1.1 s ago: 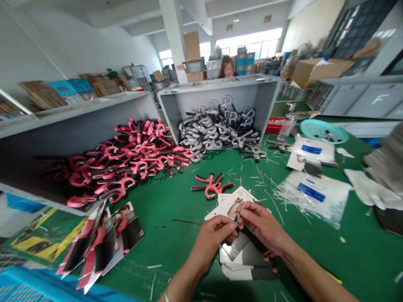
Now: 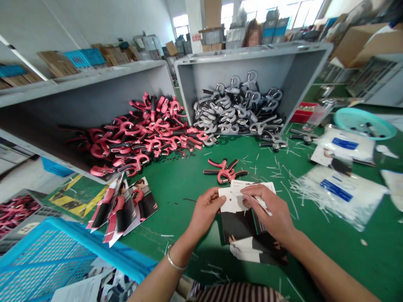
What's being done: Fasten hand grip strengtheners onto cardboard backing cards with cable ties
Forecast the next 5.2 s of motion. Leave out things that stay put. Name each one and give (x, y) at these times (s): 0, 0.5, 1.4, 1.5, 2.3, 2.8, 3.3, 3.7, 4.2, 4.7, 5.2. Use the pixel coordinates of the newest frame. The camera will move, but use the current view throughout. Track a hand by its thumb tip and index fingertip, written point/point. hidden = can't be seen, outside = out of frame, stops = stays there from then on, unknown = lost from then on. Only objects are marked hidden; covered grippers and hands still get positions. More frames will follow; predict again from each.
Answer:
printed cardboard backing card: (241, 215) (249, 220) (250, 234) (251, 237) (253, 249) (252, 240) (231, 212) (247, 208) (253, 212) stops
pink and black hand grip strengthener: (229, 173) (229, 173) (229, 173) (229, 173) (229, 173) (229, 173) (228, 172) (257, 154) (251, 212) stops
white cable tie: (258, 200) (257, 188) (241, 199) (241, 201) (230, 211) (229, 206) (211, 210) (248, 226) (251, 231) hidden hidden
left hand: (228, 198)/(228, 194) (230, 200)/(232, 199) (235, 212)/(240, 215) (234, 213)/(240, 216) (228, 214)/(231, 210) (230, 209)/(228, 209) (208, 213)/(204, 203) (229, 226)/(224, 218) (234, 204)/(238, 199) (254, 200)/(257, 201) (251, 202)/(254, 202)
right hand: (248, 197)/(242, 196) (245, 195)/(245, 196) (242, 204)/(239, 205) (242, 205)/(238, 207) (236, 225)/(237, 223) (238, 217)/(239, 220) (243, 169)/(234, 165) (263, 159)/(264, 161) (261, 213)/(265, 217) (256, 207)/(255, 211) (253, 208)/(251, 212)

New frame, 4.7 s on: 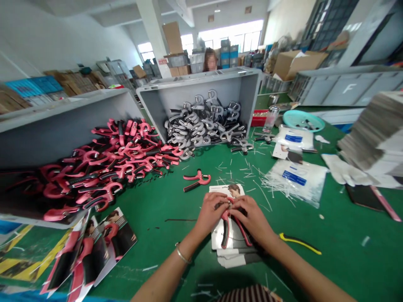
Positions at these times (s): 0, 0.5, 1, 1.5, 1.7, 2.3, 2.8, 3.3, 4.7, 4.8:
pink and black hand grip strengthener: (231, 219) (230, 217) (230, 217) (229, 216) (227, 214) (228, 216) (227, 218) (224, 218) (228, 210) (228, 210)
left hand: (229, 204)/(232, 204) (227, 206)/(230, 205) (226, 208)/(230, 207) (227, 204)/(229, 209) (250, 251)/(252, 255) (229, 211)/(229, 213) (223, 241)/(215, 231) (211, 235)/(216, 236) (223, 226)/(224, 220) (221, 225)/(223, 220)
right hand: (230, 210)/(231, 214) (228, 212)/(228, 217) (228, 211)/(229, 217) (231, 207)/(228, 202) (231, 205)/(228, 200) (230, 206)/(230, 206) (231, 227)/(230, 229) (228, 233)/(226, 237) (227, 224)/(227, 226) (226, 226)/(226, 225)

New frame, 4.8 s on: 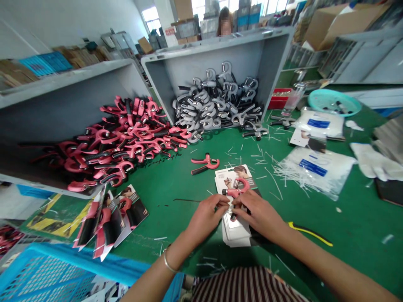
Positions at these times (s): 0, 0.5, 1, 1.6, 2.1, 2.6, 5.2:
printed cardboard backing card: (236, 195) (236, 195) (236, 195) (224, 200) (232, 194) (231, 196) (82, 220)
pink and black hand grip strengthener: (237, 195) (237, 194) (236, 194) (225, 202) (233, 197) (232, 200) (79, 222)
yellow and black cutting pliers: (295, 230) (295, 230) (295, 230) (290, 233) (276, 236) (262, 230) (297, 231)
left hand: (229, 208)/(231, 203) (227, 211)/(230, 210) (231, 216)/(228, 202) (210, 204)/(209, 194) (227, 208)/(222, 194) (227, 212)/(222, 196) (154, 187)/(154, 180)
right hand: (233, 209)/(234, 209) (233, 212)/(233, 211) (231, 208)/(232, 211) (289, 247)/(290, 218) (286, 249)/(265, 233) (270, 238)/(253, 232) (290, 207)/(289, 202)

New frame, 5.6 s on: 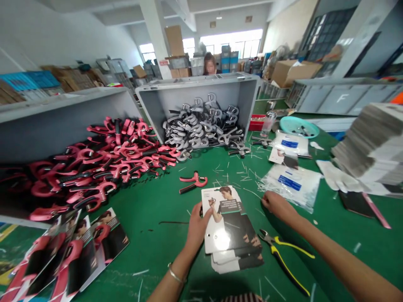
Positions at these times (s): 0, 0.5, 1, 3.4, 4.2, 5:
printed cardboard backing card: (224, 218) (192, 211) (186, 208) (208, 221) (205, 225) (203, 225)
white cable tie: (258, 196) (219, 192) (221, 202) (210, 213) (206, 215) (204, 222)
left hand: (212, 209)/(208, 201) (191, 203)/(189, 199) (186, 202)/(191, 200) unknown
right hand: (265, 200)/(265, 202) (214, 196)/(217, 198) (210, 205)/(208, 207) (211, 214)/(208, 216) (209, 215)/(206, 217) (205, 225)/(202, 225)

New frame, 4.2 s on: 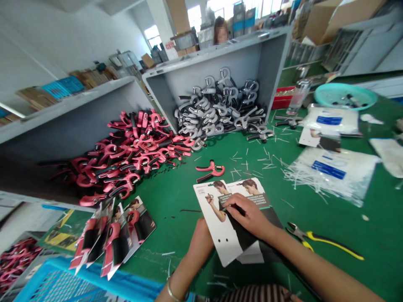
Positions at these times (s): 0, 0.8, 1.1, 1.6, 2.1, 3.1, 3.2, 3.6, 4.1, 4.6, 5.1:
printed cardboard backing card: (225, 220) (222, 221) (224, 216) (246, 225) (241, 216) (234, 214) (234, 214) (232, 217) (242, 220) (243, 224) (242, 229)
white cable tie: (225, 208) (224, 215) (227, 211) (247, 233) (241, 214) hidden hidden hidden hidden hidden hidden
white cable tie: hidden hidden hidden (296, 183) (299, 191) (246, 186) (248, 183) (240, 198) (236, 184) (229, 194) (226, 199)
left hand: (220, 224)/(225, 227) (208, 215)/(210, 206) (218, 218)/(212, 205) (240, 220)/(235, 209) (226, 222)/(223, 210) (211, 205)/(205, 198) (209, 204)/(204, 198) (217, 202)/(217, 197) (220, 203)/(223, 201) (219, 224)/(224, 222) (224, 218)/(233, 214)
right hand: (229, 208)/(225, 209) (225, 218)/(222, 218) (229, 214)/(228, 218) (295, 181)/(296, 182) (304, 194)/(298, 185) (246, 184)/(245, 186) (248, 182)/(248, 183) (237, 196)/(231, 194) (230, 193)/(232, 194) (230, 197)/(231, 199) (229, 201)/(228, 203)

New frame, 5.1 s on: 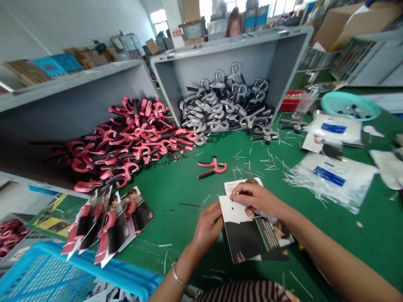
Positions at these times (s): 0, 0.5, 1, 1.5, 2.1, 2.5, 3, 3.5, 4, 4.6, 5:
printed cardboard backing card: (248, 227) (248, 231) (252, 244) (244, 214) (252, 213) stops
pink and black hand grip strengthener: (212, 167) (212, 167) (212, 167) (210, 169) (212, 168) (245, 158) (249, 213) (251, 216) (252, 215) (252, 215) (249, 196)
white cable tie: (234, 196) (232, 211) (228, 208) (239, 226) (251, 232) (251, 232) hidden hidden hidden hidden hidden
left hand: (227, 215)/(237, 211) (229, 218)/(228, 207) (226, 211)/(227, 208) (235, 222)/(232, 214) (215, 211)/(217, 206) (217, 177)/(211, 161) (234, 210)/(237, 203) (252, 200)/(255, 198) (254, 201)/(257, 202) (255, 203)/(256, 205) (257, 207)/(260, 209)
right hand: (234, 198)/(232, 200) (234, 211)/(231, 203) (236, 219)/(234, 219) (202, 175)/(204, 175) (218, 170)/(219, 167) (248, 164)/(244, 158) (267, 222)/(256, 208) (259, 213)/(258, 215) (258, 211)/(251, 209) (257, 207)/(254, 210) (253, 190)/(251, 182)

